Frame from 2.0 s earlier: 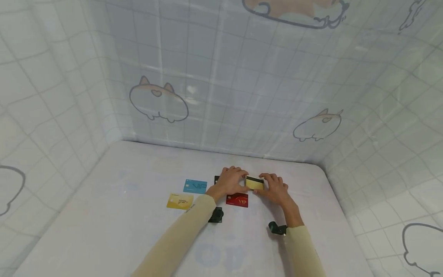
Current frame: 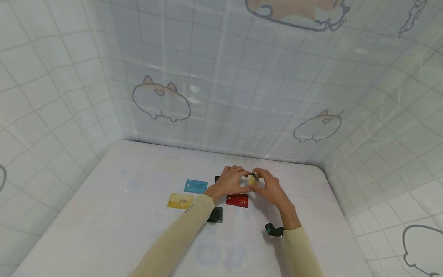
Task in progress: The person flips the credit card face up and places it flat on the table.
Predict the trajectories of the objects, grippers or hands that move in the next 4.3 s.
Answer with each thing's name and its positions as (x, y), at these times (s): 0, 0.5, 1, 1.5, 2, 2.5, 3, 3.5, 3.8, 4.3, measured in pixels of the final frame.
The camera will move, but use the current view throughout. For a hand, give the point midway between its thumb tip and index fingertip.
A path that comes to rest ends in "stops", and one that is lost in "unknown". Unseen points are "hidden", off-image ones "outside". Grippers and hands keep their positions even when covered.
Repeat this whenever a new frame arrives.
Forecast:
left hand: (245, 183) (245, 184) (245, 185) (244, 186) (242, 183) (239, 183) (238, 184) stops
right hand: (246, 180) (245, 179) (245, 180) (245, 180) (247, 178) (250, 180) (252, 183) (252, 186) stops

